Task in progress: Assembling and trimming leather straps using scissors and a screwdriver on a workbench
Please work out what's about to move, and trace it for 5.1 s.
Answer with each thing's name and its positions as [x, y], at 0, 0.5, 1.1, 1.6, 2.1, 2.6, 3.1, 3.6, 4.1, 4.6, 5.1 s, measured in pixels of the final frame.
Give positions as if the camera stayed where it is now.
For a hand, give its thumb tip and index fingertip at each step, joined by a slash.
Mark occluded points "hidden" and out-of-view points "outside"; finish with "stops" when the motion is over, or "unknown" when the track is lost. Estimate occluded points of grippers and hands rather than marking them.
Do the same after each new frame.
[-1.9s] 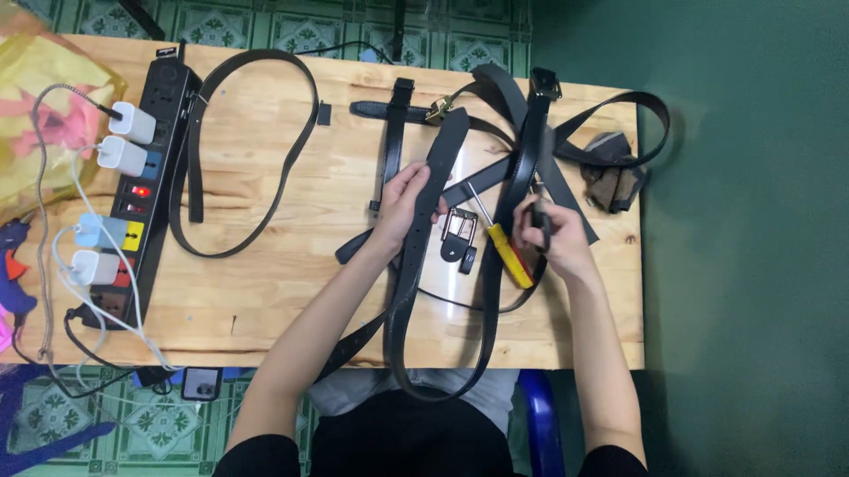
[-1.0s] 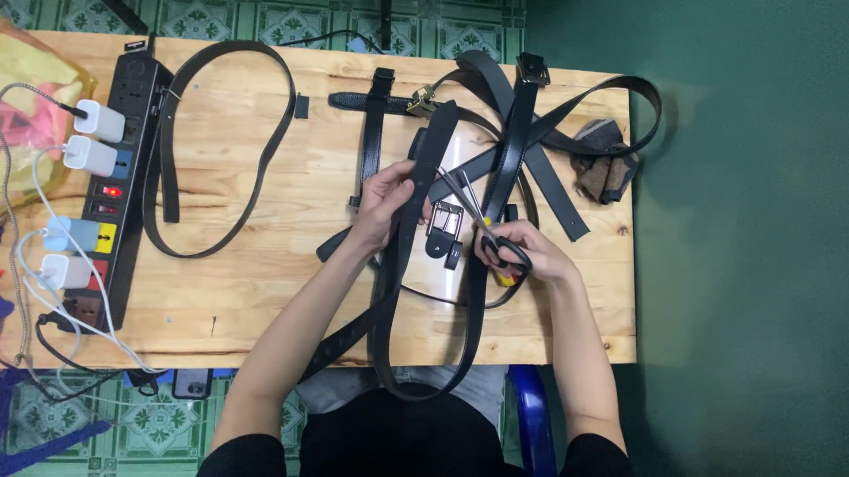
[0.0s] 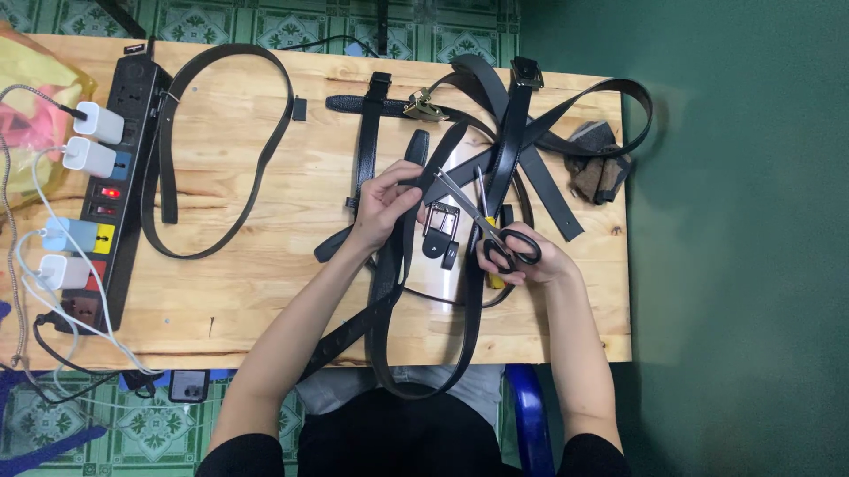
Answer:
black leather belt with punched holes: [395, 265] [393, 263] [390, 265] [391, 266] [388, 267] [383, 269] stops
left hand: [418, 191]/[423, 173] [412, 182]/[420, 168] [409, 180]/[421, 170] [412, 184]/[425, 170] [409, 182]/[424, 171] [412, 183]/[425, 172] [404, 186]/[420, 183] [400, 186]/[419, 182] [402, 189]/[421, 186] [403, 191]/[421, 193] [406, 184]/[425, 180]

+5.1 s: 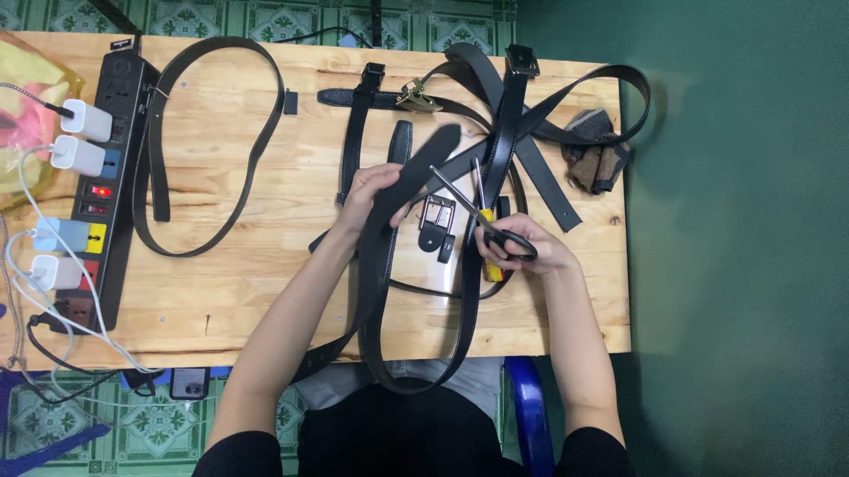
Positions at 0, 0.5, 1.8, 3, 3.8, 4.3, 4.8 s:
black-handled scissors: [484, 223] [475, 220] [474, 233] [479, 200] [479, 204] [481, 201] [474, 200]
left hand: [399, 177]/[417, 173] [392, 180]/[401, 163] [409, 176]/[407, 144] [413, 183]/[417, 175] [412, 187]/[419, 176] [401, 178]/[408, 163] [403, 184]/[406, 168]
right hand: [505, 241]/[503, 256] [476, 240]/[491, 250] [493, 246]/[495, 269] [485, 220]/[510, 207] [493, 221]/[513, 213] [489, 219]/[505, 216] [482, 217]/[502, 209]

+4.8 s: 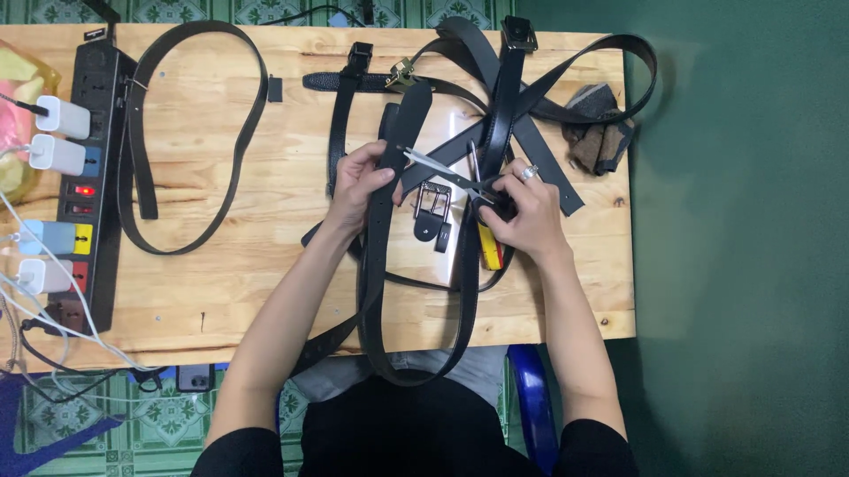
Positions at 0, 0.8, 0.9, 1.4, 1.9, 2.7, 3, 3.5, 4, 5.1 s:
black-handled scissors: [468, 186] [466, 186] [465, 185] [480, 171] [465, 182] stops

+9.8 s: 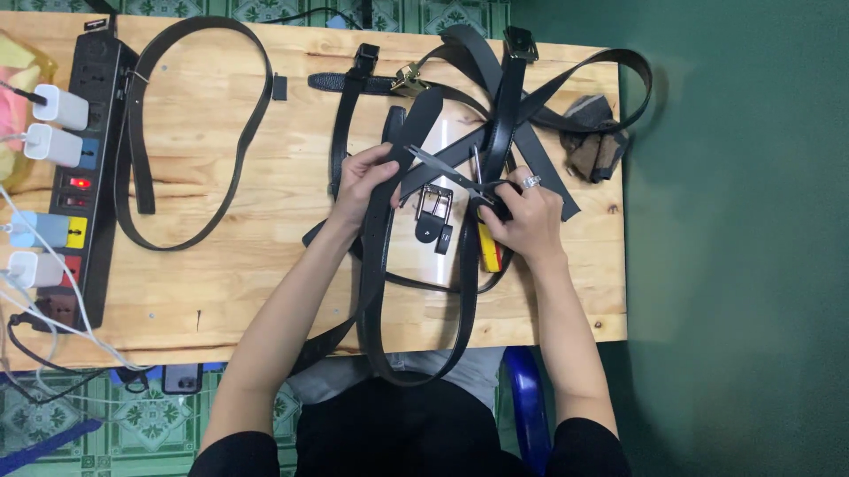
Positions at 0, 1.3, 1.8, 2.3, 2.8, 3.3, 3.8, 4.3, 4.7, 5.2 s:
black-handled scissors: [468, 184] [457, 187] [448, 189] [456, 187] [457, 188] [459, 187] stops
left hand: [396, 166]/[403, 152] [410, 189]/[397, 130] [413, 185]/[391, 135] [395, 154]/[401, 138] [393, 161]/[400, 147] [395, 160]/[402, 144] [391, 159]/[403, 145] [390, 154]/[403, 140] [390, 160]/[402, 146] [388, 157]/[405, 146]
right hand: [480, 203]/[501, 199] [467, 210]/[488, 208] [458, 211]/[476, 211] [465, 207]/[482, 207] [466, 206]/[487, 204] [470, 202]/[485, 202] [473, 200]/[488, 201] [469, 204]/[491, 200] [469, 202]/[493, 201] [476, 200]/[495, 202]

